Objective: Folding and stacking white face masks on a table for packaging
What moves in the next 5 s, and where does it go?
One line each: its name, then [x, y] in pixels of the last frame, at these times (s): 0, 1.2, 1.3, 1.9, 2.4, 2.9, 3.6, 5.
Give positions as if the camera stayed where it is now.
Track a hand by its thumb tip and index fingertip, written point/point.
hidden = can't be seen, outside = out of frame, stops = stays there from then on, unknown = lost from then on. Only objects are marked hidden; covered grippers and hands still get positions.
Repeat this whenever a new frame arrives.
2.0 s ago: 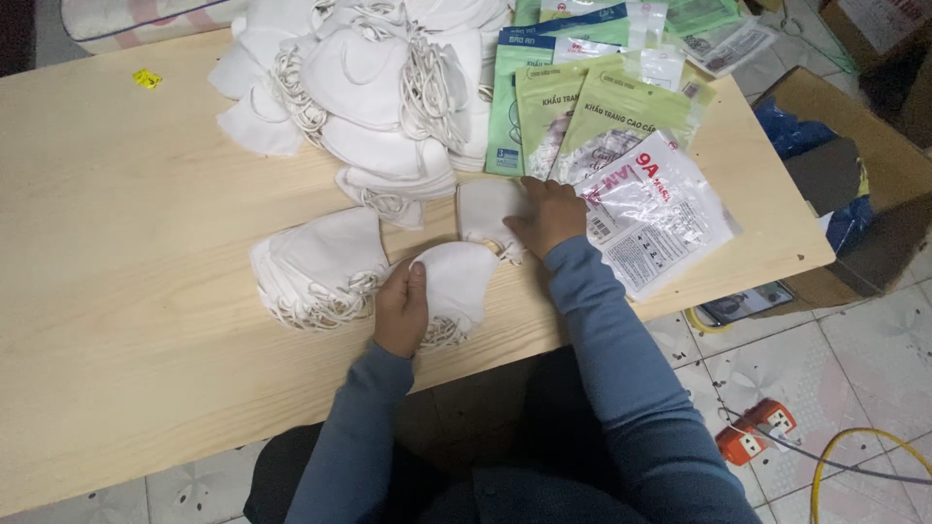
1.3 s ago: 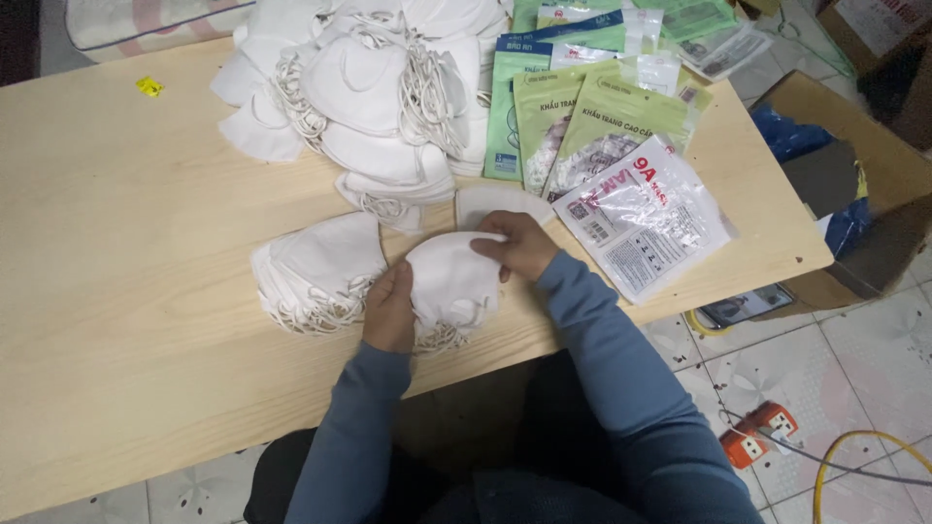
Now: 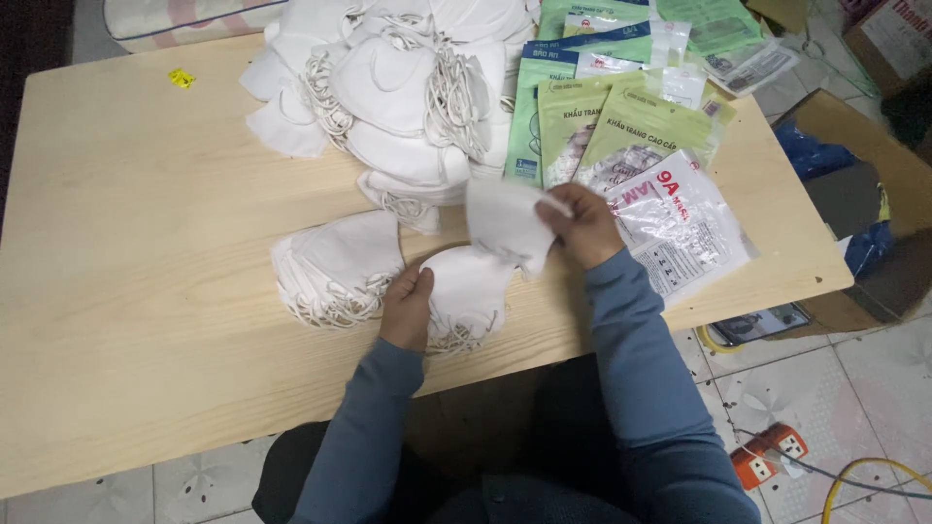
white face mask: [508, 221] [469, 285] [468, 285] hidden hidden hidden hidden hidden
white face mask: hidden [507, 222] [506, 222] [471, 279] [467, 291] [470, 287] hidden hidden
white face mask: hidden hidden hidden [519, 215] [519, 215] [524, 204] [467, 273] hidden
left hand: [425, 265]/[437, 258] [437, 278]/[434, 242] [435, 278]/[429, 237] [445, 260]/[451, 258] [433, 275]/[438, 274] [431, 267]/[439, 255] [415, 248]/[435, 251] [407, 263]/[404, 255]
right hand: [538, 205]/[545, 197] [532, 218]/[534, 198] [527, 209]/[528, 197] [491, 252]/[488, 242] [530, 228]/[546, 192] [557, 186]/[565, 179] [488, 235]/[493, 226] [511, 210]/[511, 209]

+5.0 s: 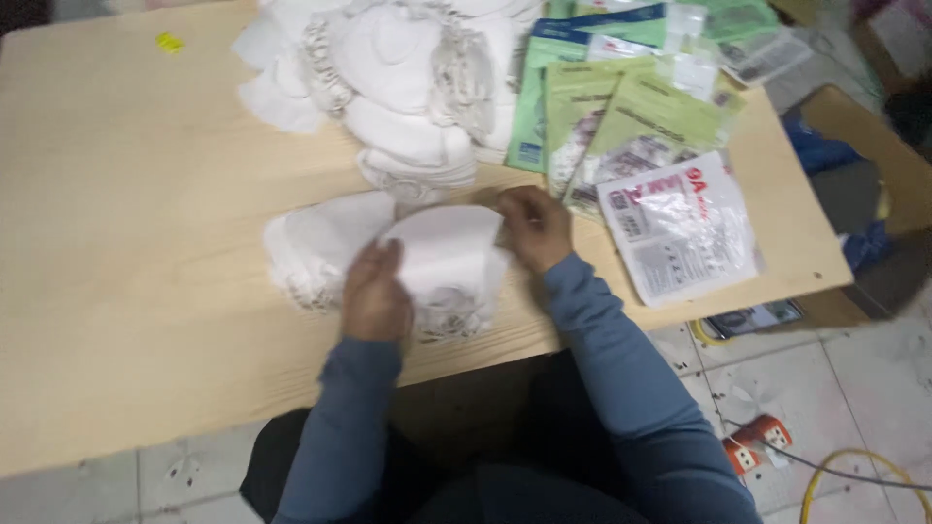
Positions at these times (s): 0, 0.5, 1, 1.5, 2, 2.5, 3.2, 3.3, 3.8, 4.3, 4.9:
bundle of white face masks: [449, 269] [413, 253] [463, 278] [444, 273] [455, 278] [456, 278] [454, 279] [450, 279] [434, 279] [436, 286] [441, 274]
small stack of white face masks: hidden [473, 288] [512, 207] [492, 214] stops
white face mask: hidden hidden hidden [516, 208] [456, 270] [457, 272] [454, 273] [450, 273] hidden hidden hidden
white face mask: hidden hidden hidden hidden hidden [506, 208] [514, 207] [514, 207] [500, 228] [457, 239] [489, 207]
left hand: [395, 250]/[393, 242] [391, 241]/[376, 229] [431, 256]/[440, 245] [404, 255]/[414, 244] [408, 250]/[428, 249] [419, 254]/[433, 252] [417, 256]/[432, 257] [412, 254]/[428, 251] [397, 253]/[411, 241] [396, 239]/[417, 244] [411, 248]/[429, 247]
right hand: [503, 197]/[503, 196] [471, 280]/[473, 248] [522, 202]/[527, 170] [537, 193]/[542, 181] [468, 245]/[473, 240] [510, 199]/[525, 164] [528, 204]/[545, 174] [537, 185]/[546, 177] [512, 200]/[516, 190] [476, 211]/[483, 206] [520, 183]/[523, 184]

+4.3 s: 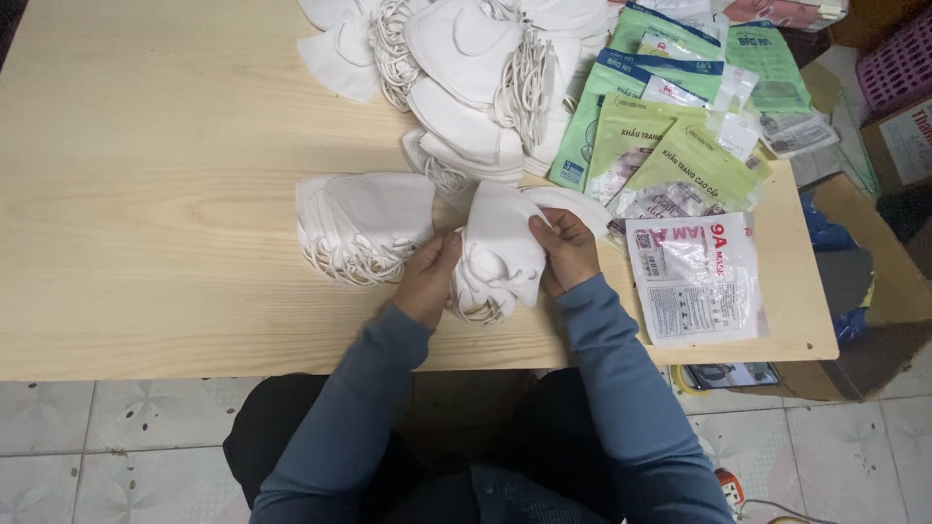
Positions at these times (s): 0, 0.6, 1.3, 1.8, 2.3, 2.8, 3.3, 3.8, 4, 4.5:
white face mask: [504, 240] [549, 217] [491, 267] [494, 268] [492, 270] hidden hidden hidden hidden hidden
white face mask: hidden hidden [553, 218] [553, 218] [553, 219] [534, 246] [493, 266] [499, 266] [492, 265] [480, 264]
white face mask: hidden hidden hidden hidden hidden hidden [553, 217] [553, 217] [560, 214] [544, 236]
left hand: [454, 226]/[471, 236] [461, 238]/[475, 242] [461, 244]/[464, 223] [459, 256]/[481, 246] [464, 260]/[480, 243] [460, 234]/[474, 243] [459, 248]/[462, 266] [473, 249]/[475, 239] [460, 243]/[468, 242] [448, 242]/[464, 244]
right hand: [532, 217]/[537, 214] [587, 201]/[588, 202] [565, 214]/[578, 203] [559, 227]/[599, 188] [560, 230]/[577, 208] [544, 238]/[546, 214] [571, 209]/[577, 197] [578, 215]/[597, 193] [595, 198]/[605, 191] [576, 206]/[586, 202]

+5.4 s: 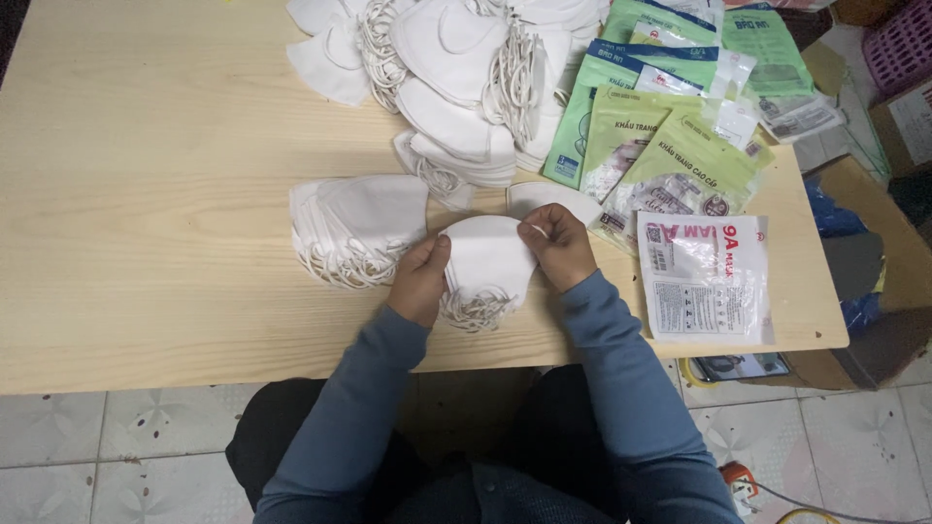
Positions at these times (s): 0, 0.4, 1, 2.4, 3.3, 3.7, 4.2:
bundle of white face masks: [484, 274] [484, 277] [488, 277] [488, 278] [487, 278] [501, 276] [498, 291]
white face mask: hidden hidden [542, 213] [492, 263] [489, 269] [503, 269] hidden
white face mask: hidden hidden hidden [545, 210] [545, 210] [545, 210] [520, 245]
left hand: [442, 236]/[462, 239] [436, 235]/[458, 240] [453, 248]/[464, 249] [449, 234]/[472, 242] [455, 251]/[462, 257] [469, 249]/[472, 239] [464, 247]/[477, 223]
right hand: [524, 224]/[529, 219] [532, 220]/[538, 215] [552, 222]/[582, 182] [519, 230]/[523, 227] [545, 221]/[545, 211] [561, 219]/[583, 182] [555, 213]/[560, 202]

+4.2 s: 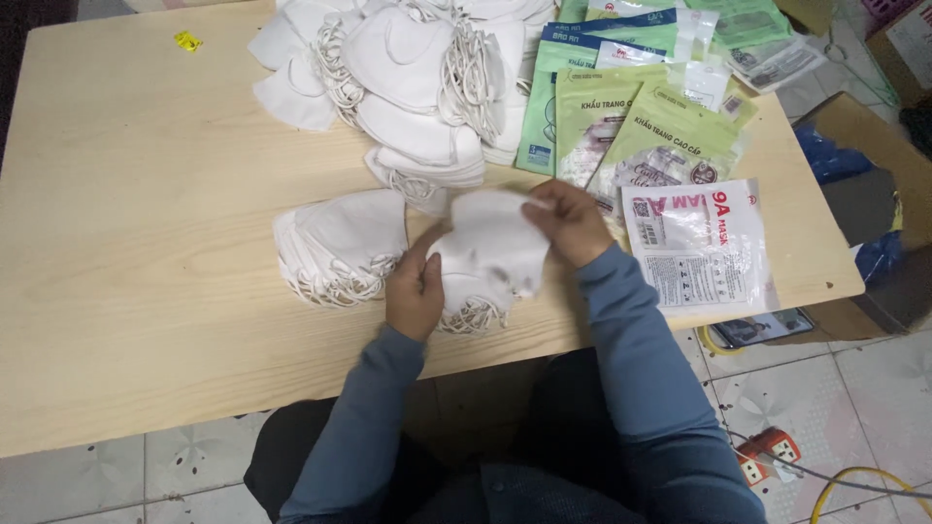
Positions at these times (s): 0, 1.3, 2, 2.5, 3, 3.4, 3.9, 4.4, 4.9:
bundle of white face masks: [473, 291] [444, 252] [465, 277] [450, 277] [466, 279] stops
small stack of white face masks: hidden [558, 235] [516, 212] stops
white face mask: hidden hidden [529, 210] [520, 235] [473, 263] [468, 266] [461, 266] [475, 269] [468, 271]
left hand: [433, 252]/[443, 227] [400, 249]/[397, 229] [420, 259]/[430, 246] [414, 251]/[433, 242] [418, 245]/[437, 247] [413, 240]/[436, 251] [414, 243]/[435, 241] [410, 242]/[437, 243] [426, 248]/[441, 254]
right hand: [523, 205]/[527, 193] [529, 229]/[534, 185] [554, 193]/[548, 180] [544, 199]/[542, 187] [495, 227]/[494, 222] [487, 232]/[487, 228] [484, 223]/[484, 218] [501, 228]/[498, 224] [536, 193]/[541, 182]

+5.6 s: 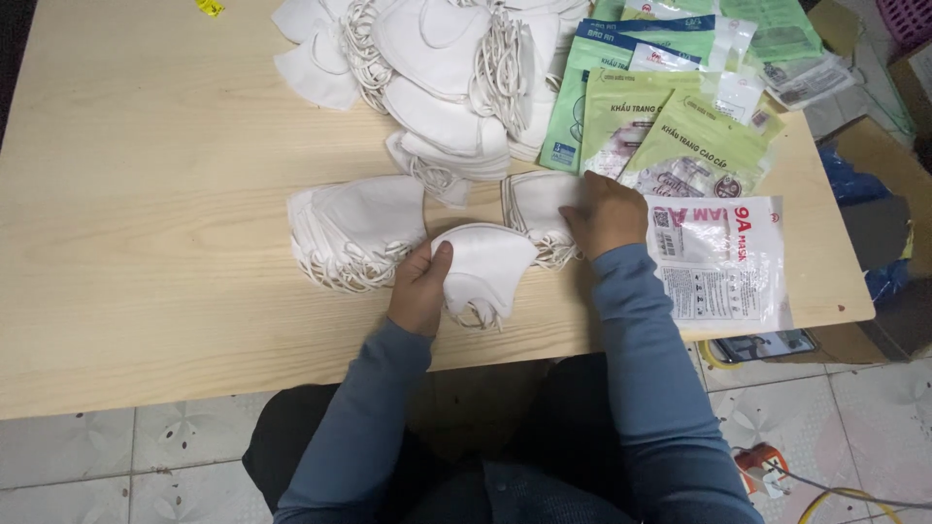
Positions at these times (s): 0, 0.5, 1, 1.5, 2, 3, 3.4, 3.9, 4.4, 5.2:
white face mask: [548, 205] [549, 208] [554, 218] [492, 258] [480, 261] [479, 261] [470, 260] hidden hidden hidden
white face mask: hidden hidden hidden [557, 201] [557, 201] [547, 206] [544, 217] [481, 261] stops
right hand: [567, 208]/[587, 173] [572, 205]/[585, 186] [581, 185]/[592, 181] [516, 221]/[525, 216] [496, 228]/[504, 225] [580, 192]/[583, 185] [576, 184]/[579, 182] [503, 227]/[508, 222] [555, 208]/[578, 173] [568, 190]/[572, 188]

